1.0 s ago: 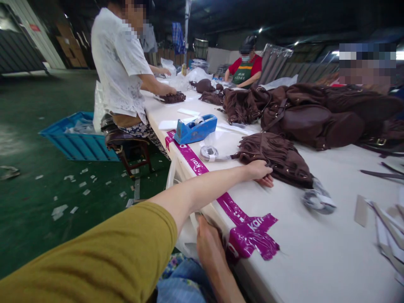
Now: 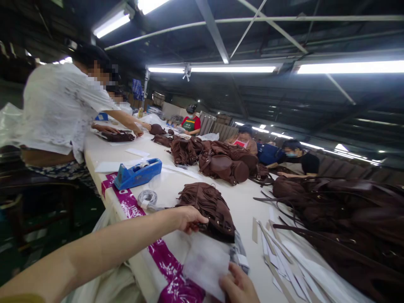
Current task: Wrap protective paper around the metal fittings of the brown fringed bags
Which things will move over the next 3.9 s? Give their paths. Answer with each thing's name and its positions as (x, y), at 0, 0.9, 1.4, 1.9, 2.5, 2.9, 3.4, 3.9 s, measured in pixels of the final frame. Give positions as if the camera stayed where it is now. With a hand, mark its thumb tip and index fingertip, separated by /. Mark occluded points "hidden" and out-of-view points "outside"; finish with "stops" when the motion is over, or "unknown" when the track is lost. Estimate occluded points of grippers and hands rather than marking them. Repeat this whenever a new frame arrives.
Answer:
white protective paper sheet: hidden (201, 240) (197, 236) (197, 235) (189, 234) (188, 237) (190, 238) (194, 237)
left hand: (210, 224)/(202, 223) (205, 228)/(200, 229) (198, 222)/(195, 220) unknown

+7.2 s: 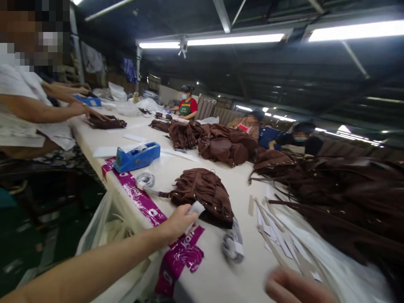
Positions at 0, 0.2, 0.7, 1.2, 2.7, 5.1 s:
brown fringed bag: (202, 194) (206, 193) (205, 193) (205, 197) (206, 199) (142, 124)
white protective paper sheet: (196, 210) (200, 214) (199, 214) (197, 225) (149, 120) (149, 120)
left hand: (200, 217)/(197, 217) (202, 221)/(202, 220) (204, 219)/(201, 220) (206, 214)/(204, 222) (191, 204)/(201, 188) (184, 139)/(180, 139)

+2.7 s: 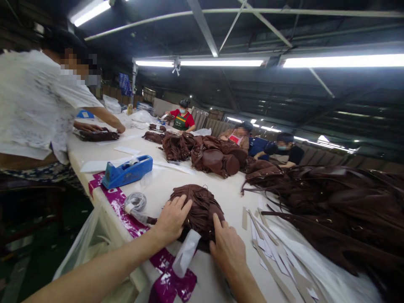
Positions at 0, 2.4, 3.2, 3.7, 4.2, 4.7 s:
brown fringed bag: (197, 212) (134, 134) stops
brown fringed bag: (177, 147) (177, 147) (186, 172) (198, 207) (199, 201) (199, 200)
left hand: (181, 220)/(192, 202) (175, 150)/(172, 150) unknown

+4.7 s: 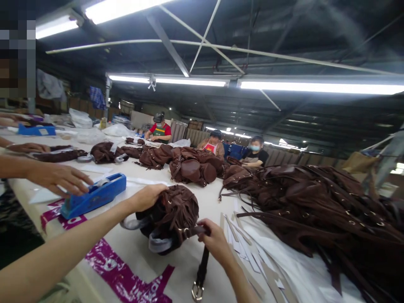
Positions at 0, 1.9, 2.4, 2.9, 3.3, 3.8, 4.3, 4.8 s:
brown fringed bag: (173, 215) hidden hidden hidden hidden (171, 202) (169, 206) (169, 206)
long translucent paper sleeve: hidden hidden (269, 247) (264, 243) (264, 242) (258, 229) (208, 302) outside
right hand: (199, 234)/(198, 225) (277, 256)/(277, 260) (278, 255)/(278, 257) (278, 254)/(268, 249) (273, 248)/(276, 259) (255, 241)/(260, 244) (197, 277)/(196, 275) outside

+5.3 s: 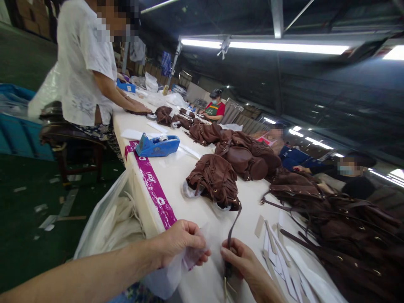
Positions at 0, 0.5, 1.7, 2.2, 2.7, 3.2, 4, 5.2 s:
brown fringed bag: (213, 180) (215, 182) (218, 184) (217, 184) (218, 184) (220, 185) (225, 184) (226, 182)
long translucent paper sleeve: (188, 254) (188, 254) (197, 265) (201, 269) (201, 285) (209, 284) (228, 278) (240, 271)
left hand: (209, 247)/(200, 243) (203, 252)/(192, 248) (205, 269)/(193, 266) (209, 273)/(197, 271) (215, 275)/(210, 281) (225, 268)/(219, 279) (240, 268)/(238, 275) (256, 258)/(252, 266)
right hand: (220, 247)/(222, 250) (226, 267)/(219, 251) (226, 254)/(232, 247) (221, 254)/(227, 246) (224, 258)/(227, 254) (224, 262)/(227, 259) (245, 250)/(237, 251) (258, 266)/(248, 269)

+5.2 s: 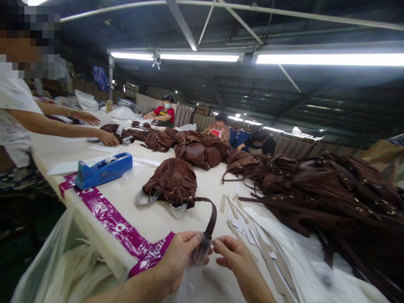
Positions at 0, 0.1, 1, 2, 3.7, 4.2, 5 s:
brown fringed bag: (172, 183) (171, 182) (171, 181) (171, 183) (167, 180) (174, 185) (178, 191)
long translucent paper sleeve: (201, 252) (201, 250) (202, 252) (202, 224) (232, 213) (205, 194) (208, 209)
left hand: (207, 234)/(210, 242) (208, 235)/(211, 243) (211, 218)/(208, 220) (207, 232)/(207, 231) (210, 206)/(216, 203) (206, 199)/(208, 206) (210, 204)/(205, 211)
right hand: (212, 239)/(210, 246) (211, 242)/(208, 248) (209, 243)/(213, 255) (200, 199)/(206, 206) (236, 213)/(225, 214) (207, 197)/(197, 188) (213, 218)/(202, 208)

